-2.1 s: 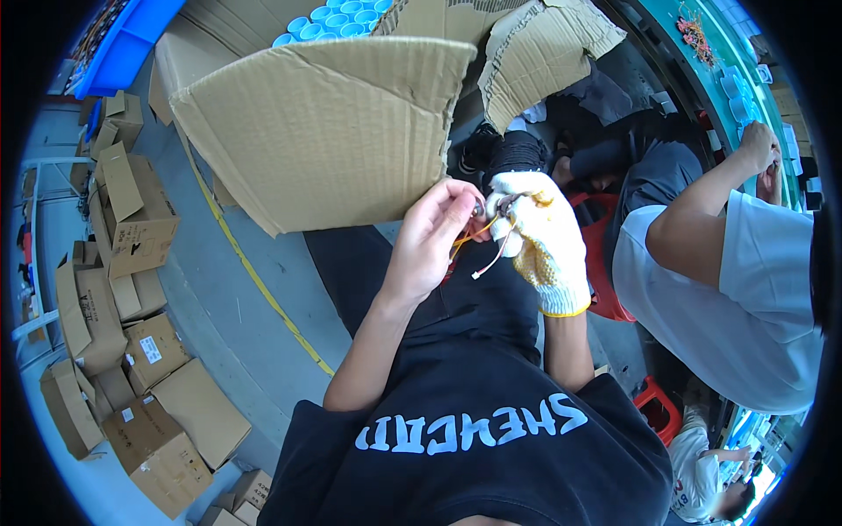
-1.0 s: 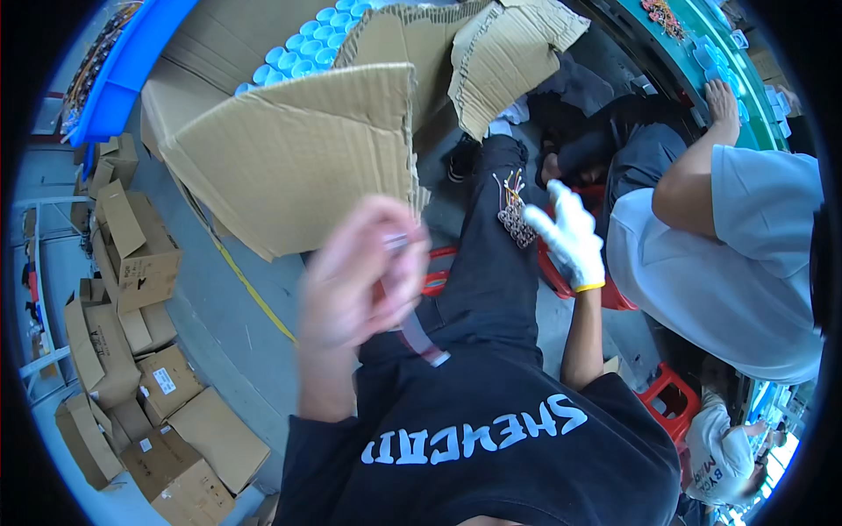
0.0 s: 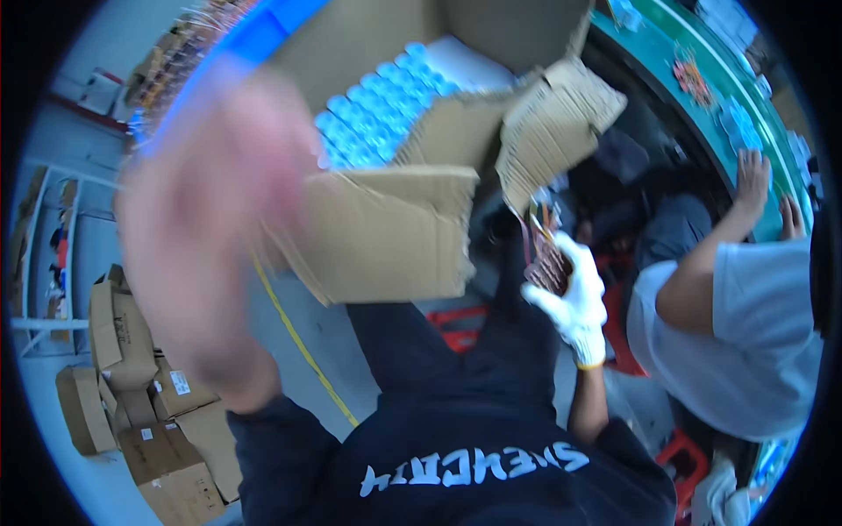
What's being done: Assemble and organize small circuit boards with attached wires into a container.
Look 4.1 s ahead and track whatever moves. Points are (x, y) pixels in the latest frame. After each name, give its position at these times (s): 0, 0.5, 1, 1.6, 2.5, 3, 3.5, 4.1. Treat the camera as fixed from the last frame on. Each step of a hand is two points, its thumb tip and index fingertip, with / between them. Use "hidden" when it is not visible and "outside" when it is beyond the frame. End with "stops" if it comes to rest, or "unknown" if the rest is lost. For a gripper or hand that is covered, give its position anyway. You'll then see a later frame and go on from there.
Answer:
partial panel of round wired circuit boards: (549, 268) (531, 318) (534, 309) (538, 296) hidden hidden (522, 289) (522, 289)
short strip of round wired circuit boards: hidden hidden hidden (514, 306) (525, 293) (498, 326) (488, 314) (506, 306)
left hand: (264, 118)/(307, 130) (524, 299)/(520, 293) (515, 283)/(523, 289) (512, 318)/(507, 293) (486, 329)/(464, 296) (490, 317)/(489, 315) (477, 305)/(478, 307) (463, 305)/(464, 295)
right hand: (529, 292)/(558, 243) (512, 334)/(539, 278) (535, 303)/(536, 278) (546, 281)/(556, 274) (524, 309)/(521, 280) (502, 328)/(496, 304) (488, 321)/(483, 303) (501, 320)/(507, 291)

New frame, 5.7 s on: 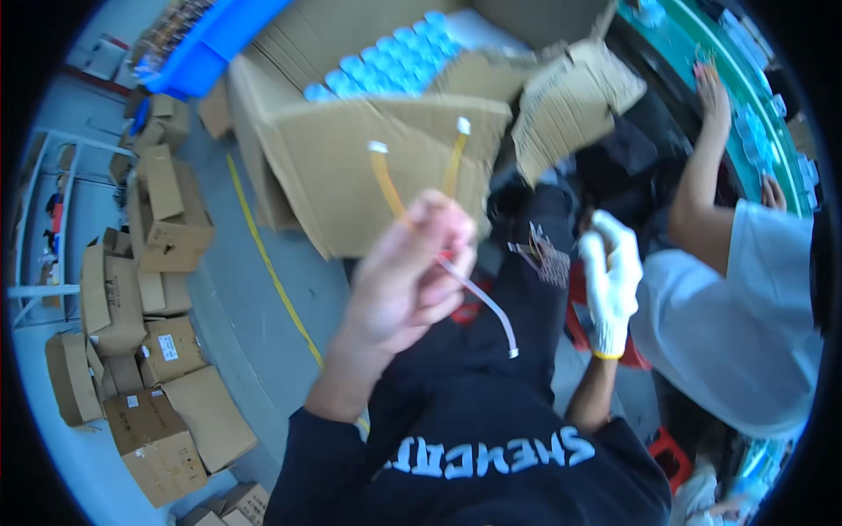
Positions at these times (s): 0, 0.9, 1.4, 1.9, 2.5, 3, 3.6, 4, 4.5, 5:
partial panel of round wired circuit boards: (551, 266) (563, 238) (545, 299) (537, 264) (533, 267) (537, 267) (545, 267) (541, 259) (551, 251) (537, 265)
left hand: (417, 207)/(446, 215) (288, 46)/(320, 64) (537, 281)/(531, 272) (515, 246)/(515, 252) (511, 241)/(517, 248) (519, 253)/(520, 257) (516, 249)/(508, 255) (519, 249)/(516, 253) (478, 280)/(476, 268) (529, 252)/(532, 255)
right hand: (583, 246)/(603, 220) (556, 248)/(570, 220) (537, 309)/(557, 245) (535, 269)/(538, 249) (534, 266)/(530, 246) (537, 264)/(536, 244) (527, 273)/(542, 247) (532, 266)/(541, 241) (561, 252)/(555, 230) (541, 263)/(540, 245)

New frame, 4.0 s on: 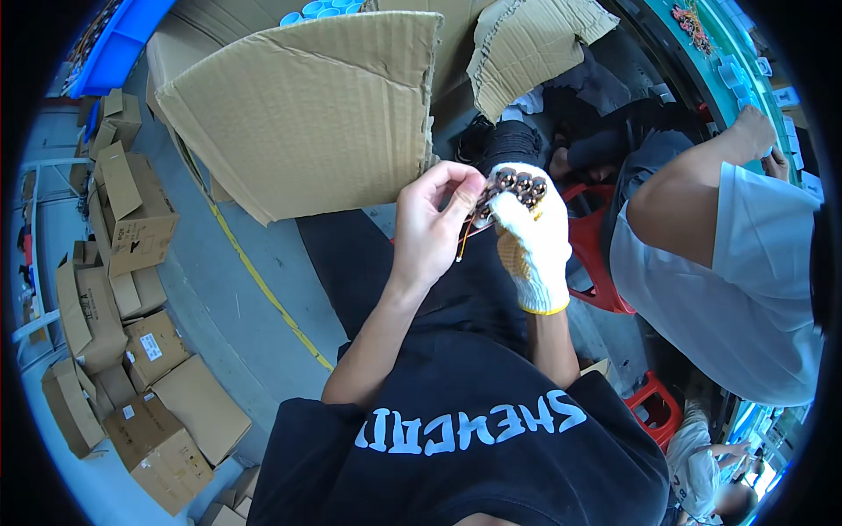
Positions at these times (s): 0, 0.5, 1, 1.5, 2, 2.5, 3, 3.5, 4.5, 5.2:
partial panel of round wired circuit boards: (508, 193) (519, 185) (503, 200) (510, 208) (497, 216) (502, 232) (503, 214) (505, 204) (492, 207) (489, 218)
left hand: (481, 182)/(477, 188) (434, 221)/(431, 208) (492, 185)/(496, 189) (482, 185)/(490, 184) (474, 178)/(490, 180) (486, 173)/(503, 182) (454, 165)/(478, 174) (460, 161)/(489, 181) (467, 163)/(477, 188) (495, 196)/(495, 200)
right hand: (498, 202)/(506, 173) (531, 185)/(523, 161) (509, 198)/(506, 179) (534, 201)/(528, 172) (480, 234)/(494, 205) (475, 253)/(493, 226) (506, 236)/(518, 191) (526, 222)/(530, 197) (531, 197)/(514, 177) (538, 198)/(521, 176)

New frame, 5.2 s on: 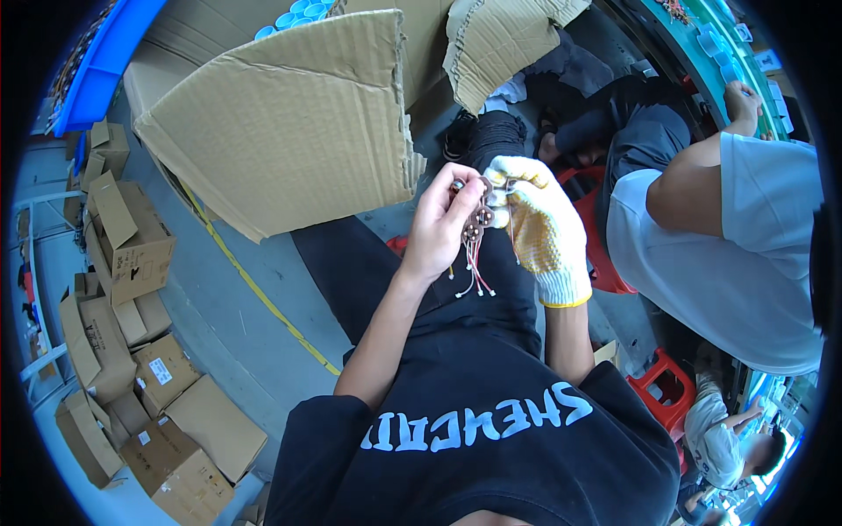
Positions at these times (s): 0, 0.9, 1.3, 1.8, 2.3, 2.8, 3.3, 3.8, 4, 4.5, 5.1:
partial panel of round wired circuit boards: (478, 210) (476, 195) (473, 198) (479, 192) (489, 202) (500, 209) (491, 213) (468, 225) (467, 238) (412, 236) hidden
left hand: (481, 188)/(482, 192) (488, 159)/(469, 170) (474, 164)/(469, 175) (480, 168)/(469, 177) (479, 182)/(479, 191) (494, 184)/(498, 199) (457, 177)/(481, 190) (439, 181)/(486, 181) (440, 187)/(489, 192) (378, 178)/(433, 173) unknown
right hand: (524, 185)/(505, 165) (498, 177)/(484, 170) (503, 183)/(483, 171) (503, 186)/(498, 166) (499, 201)/(492, 187) (496, 228)/(510, 177) (481, 233)/(491, 179) (482, 244)/(479, 176) (485, 243)/(481, 178) (464, 252)/(456, 155) (606, 68)/(594, 22)

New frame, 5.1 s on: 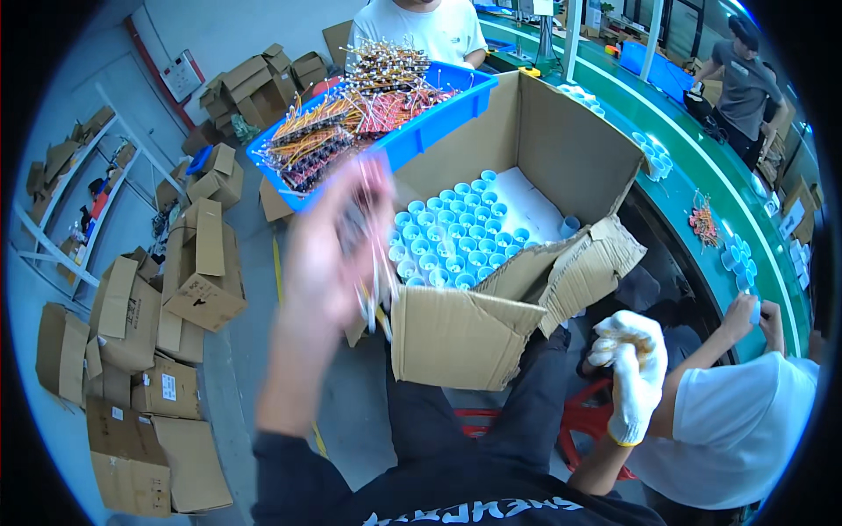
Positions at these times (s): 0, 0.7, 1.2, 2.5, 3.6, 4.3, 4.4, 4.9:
partial panel of round wired circuit boards: (360, 217) (433, 89) hidden hidden hidden hidden hidden hidden
large circuit board panel with orange wires: (313, 142) (313, 142) (296, 147) (370, 320) (547, 412) (532, 435) (534, 436) (545, 420)
left hand: (352, 165)/(382, 165) (466, 73)/(451, 78) (320, 117)/(307, 114) (273, 271)/(303, 264) (537, 369)/(533, 382) (556, 408)/(553, 421) (553, 401)/(553, 417) (519, 380)/(519, 386)
right hand: (613, 349)/(617, 322) (556, 342)/(554, 338) (550, 344)/(551, 340) (573, 395)/(568, 354) (545, 429)/(551, 392) (541, 448)/(541, 417) (540, 450)/(541, 417) (546, 409)/(553, 393)

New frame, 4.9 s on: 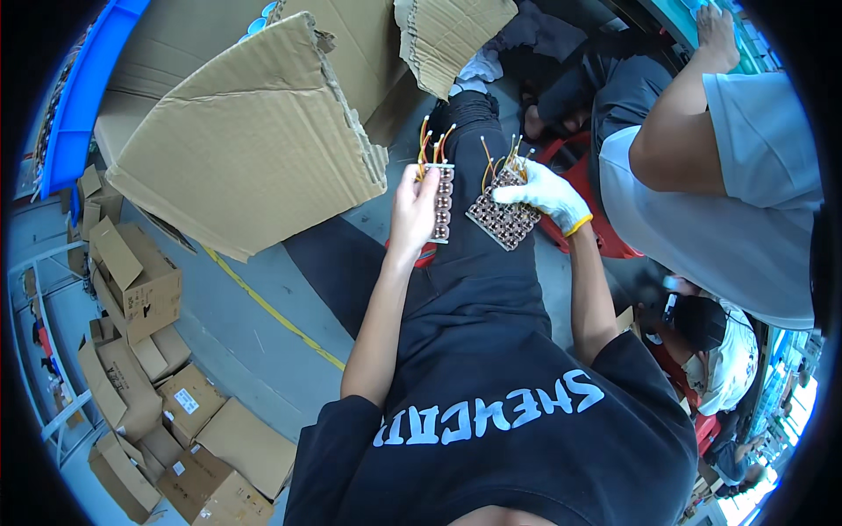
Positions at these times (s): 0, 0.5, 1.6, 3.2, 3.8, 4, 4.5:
large circuit board panel with orange wires: (505, 210) (486, 199) (508, 195) stops
long circuit board strip with orange wires: (437, 204) (423, 215) (435, 206) (382, 256) (416, 263) (411, 248) (415, 251)
left hand: (435, 169)/(442, 177) (408, 177)/(424, 178) (392, 166)/(416, 175) (321, 218)/(340, 218) (379, 261)/(373, 254) (379, 242)/(384, 239) (374, 228)/(370, 230)
right hand: (497, 196)/(500, 171) (509, 169)/(534, 156) (444, 206)/(434, 189) (374, 272)/(367, 233) (422, 291)/(403, 256) (416, 282)/(402, 247) (394, 239)/(391, 221)

